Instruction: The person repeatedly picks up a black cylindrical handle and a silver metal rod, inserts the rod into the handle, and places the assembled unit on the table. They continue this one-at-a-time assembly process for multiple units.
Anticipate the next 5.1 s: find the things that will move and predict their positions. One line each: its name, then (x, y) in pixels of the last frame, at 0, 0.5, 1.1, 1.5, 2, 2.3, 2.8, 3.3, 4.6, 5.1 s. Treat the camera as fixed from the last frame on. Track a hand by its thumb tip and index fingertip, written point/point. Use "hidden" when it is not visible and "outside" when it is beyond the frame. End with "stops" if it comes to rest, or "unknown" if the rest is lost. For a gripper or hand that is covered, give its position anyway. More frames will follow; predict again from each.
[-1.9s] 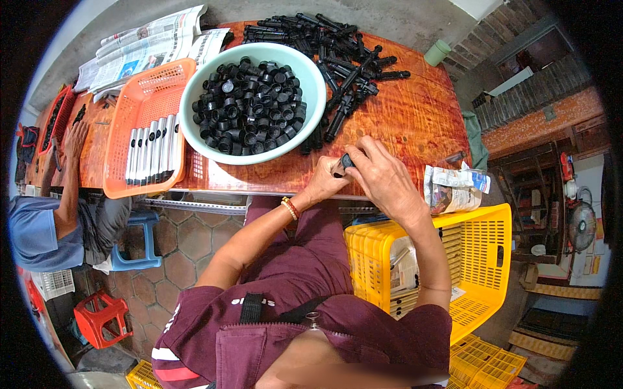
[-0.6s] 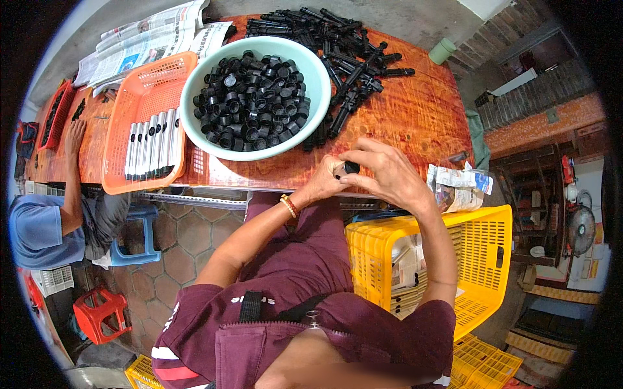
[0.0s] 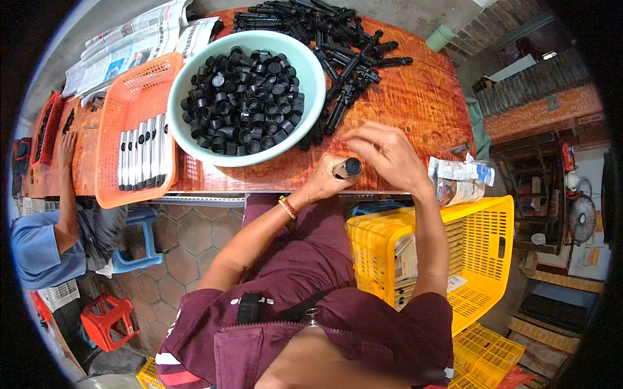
silver metal tube: (343, 169) (338, 168) (331, 159) (325, 183) (306, 195) (306, 193) (312, 190) (327, 197) (348, 206) (326, 205)
black plastic insert rod: (337, 113) (337, 113) (337, 113) (337, 113) (343, 117) (358, 128) (376, 195) (388, 209) (398, 207) (394, 222)
left hand: (356, 177)/(350, 174) (356, 174)/(348, 174) (338, 165)/(326, 130) (336, 186)/(324, 138) (313, 174)/(305, 153) (301, 164)/(307, 154) (304, 156)/(317, 149) (324, 169)/(343, 151) (339, 211)/(356, 198) (324, 180)/(341, 164)
right hand: (354, 148)/(348, 137) (352, 172)/(349, 158) (365, 145)/(365, 141) (348, 115)/(356, 103) (338, 103)/(341, 112) (360, 136)/(359, 124) (374, 186)/(360, 172) (371, 208)/(367, 194) (357, 213)/(361, 195) (394, 201)/(373, 189)

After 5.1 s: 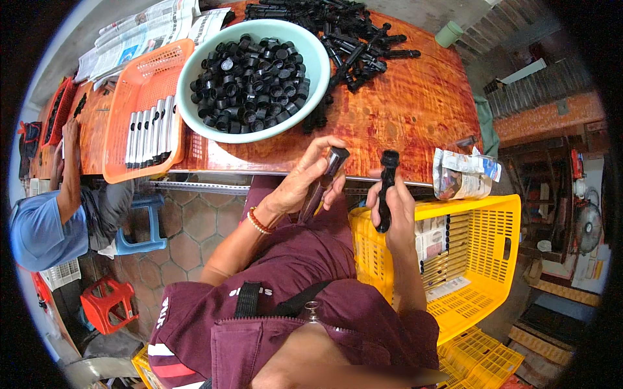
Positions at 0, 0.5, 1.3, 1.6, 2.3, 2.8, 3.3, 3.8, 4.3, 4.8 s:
silver metal tube: (324, 183) (324, 146) (333, 151) (332, 144) (336, 151) (339, 151) (331, 151) (329, 147) (316, 133) (332, 139)
black plastic insert rod: (386, 190) (353, 227) (354, 229) (351, 223) (351, 221) (351, 201) (349, 199) (348, 197) (353, 211) (362, 206)
left hand: (323, 157)/(342, 144) (307, 104)/(317, 108) (316, 109)/(320, 108) (316, 98)/(321, 97) (330, 110)/(329, 103) (330, 110)/(328, 103) (313, 112)/(316, 106) (312, 109)/(315, 100) (285, 93)/(295, 91) (306, 98)/(316, 102)
right hand: (394, 183)/(374, 171) (353, 220)/(340, 223) (355, 206)/(336, 214) (354, 200)/(332, 206) (352, 198)/(334, 208) (351, 199)/(345, 210) (347, 198)/(346, 203) (348, 194)/(343, 201) (374, 198)/(373, 172) (404, 194)/(392, 166)

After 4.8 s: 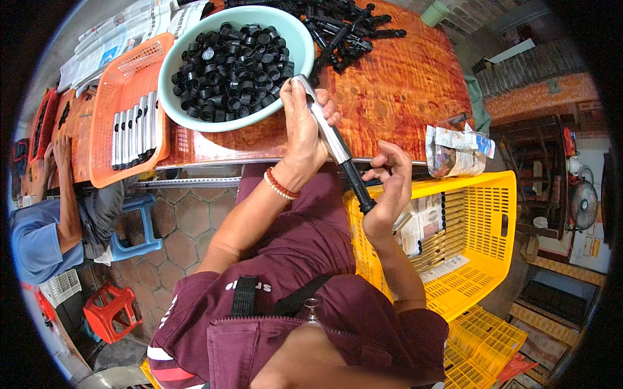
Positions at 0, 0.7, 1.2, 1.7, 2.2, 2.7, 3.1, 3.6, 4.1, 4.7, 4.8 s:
silver metal tube: (322, 120) (334, 117) (335, 113) (335, 119) (326, 118) (327, 119) (324, 122) stops
black plastic insert rod: (358, 186) (358, 173) (362, 166) (357, 176) (353, 171) (343, 178) (346, 180) (346, 176) (346, 176) (344, 178) (341, 178)
left hand: (293, 80)/(303, 83) (313, 73)/(322, 78) (297, 75)/(317, 74) (295, 82)/(312, 71) (298, 85)/(299, 78) (293, 73)/(323, 83) (285, 80)/(301, 75) (289, 88)/(295, 80) (295, 84)/(300, 80) stops
right hand: (401, 172)/(386, 143) (371, 167)/(378, 118) (396, 132)/(379, 104) (387, 140)/(360, 130) (386, 147)/(370, 135) (337, 189)/(332, 192) (338, 186)/(354, 174) (338, 181)/(355, 168) (332, 183)/(353, 177) (331, 182)/(349, 181) (328, 182)/(347, 182)

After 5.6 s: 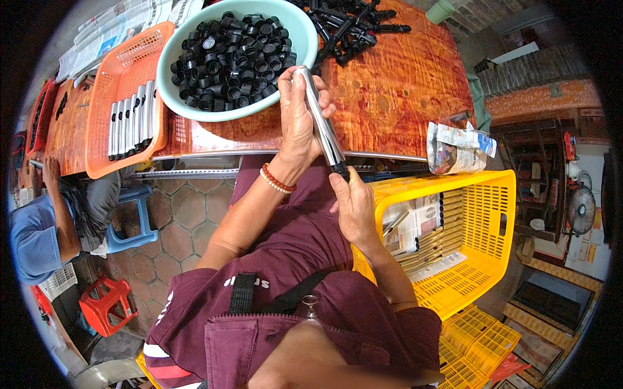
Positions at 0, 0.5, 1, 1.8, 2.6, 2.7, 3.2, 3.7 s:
silver metal tube: (320, 117) (316, 121) (314, 120) (315, 118) (343, 127) stops
black plastic insert rod: (341, 171) (335, 176) (334, 174) (336, 168) (357, 172) (360, 172) (354, 174) (356, 180)
left hand: (297, 76)/(302, 68) (291, 81)/(298, 76) (293, 78)/(297, 76) (291, 79)/(296, 77) (330, 91)/(334, 92) (330, 88)/(333, 90) (321, 84)/(325, 85) (325, 86)/(327, 83)
right hand: (331, 174)/(334, 173) (320, 180)/(341, 183) (326, 174)/(332, 182) (339, 166)/(342, 169) (359, 133)/(355, 135) (371, 133)/(360, 133) (410, 159)/(392, 134) (401, 153)/(391, 127)

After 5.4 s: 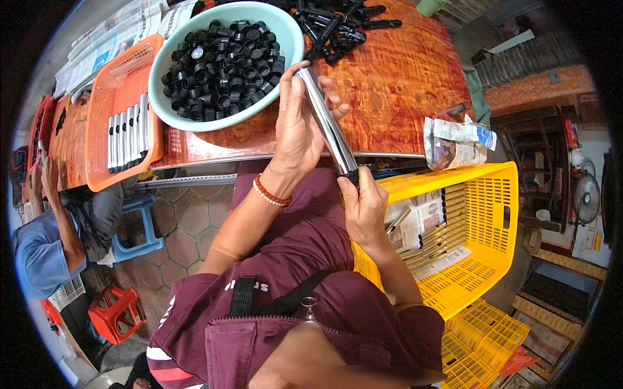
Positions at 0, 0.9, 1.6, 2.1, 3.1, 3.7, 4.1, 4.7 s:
silver metal tube: (327, 121) (317, 127) (322, 124) (314, 131) (318, 135) (320, 123) (336, 116) (339, 122)
left hand: (293, 78)/(305, 65) (277, 74)/(301, 69) (287, 81)/(328, 94) (321, 95)/(321, 120) (334, 111)/(321, 134) (349, 123)/(337, 141) (353, 122)/(335, 130) (353, 142)/(362, 124)
right hand: (337, 176)/(352, 180) (331, 182)/(348, 184) (332, 180)/(346, 182) (335, 183)/(348, 179) (335, 186)/(345, 187) (353, 170)/(361, 168) (354, 89)/(351, 83) (281, 108)/(298, 111)

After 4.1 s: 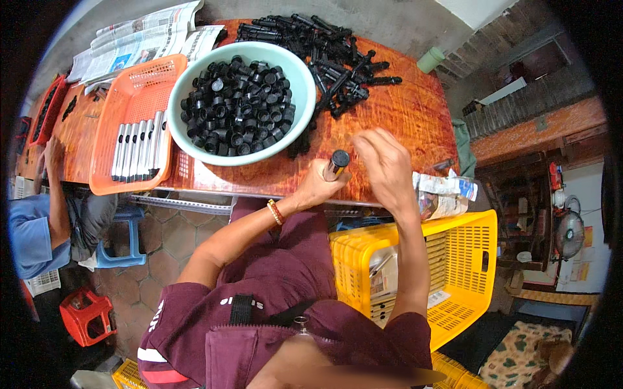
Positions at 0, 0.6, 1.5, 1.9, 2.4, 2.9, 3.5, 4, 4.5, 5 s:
silver metal tube: (335, 167) (336, 173) (339, 181) (339, 177) (340, 173) (318, 174) (317, 195) (330, 193) (328, 195) (318, 161)
left hand: (349, 175)/(333, 180) (346, 192)/(356, 176) (346, 185)/(338, 183) (342, 199)/(339, 190) (349, 183)/(345, 161) (323, 174)/(326, 184) (306, 171)/(323, 211) (329, 219)/(335, 209) (324, 221)/(334, 207) (328, 178)/(326, 169)
right hand: (357, 149)/(355, 143) (290, 156)/(303, 160) (356, 110)/(337, 125) (284, 178)/(296, 170) (303, 127)/(315, 141) (368, 131)/(350, 144) (343, 156)/(322, 154) (331, 199)/(328, 171) (328, 205)/(328, 175) (361, 168)/(370, 143)

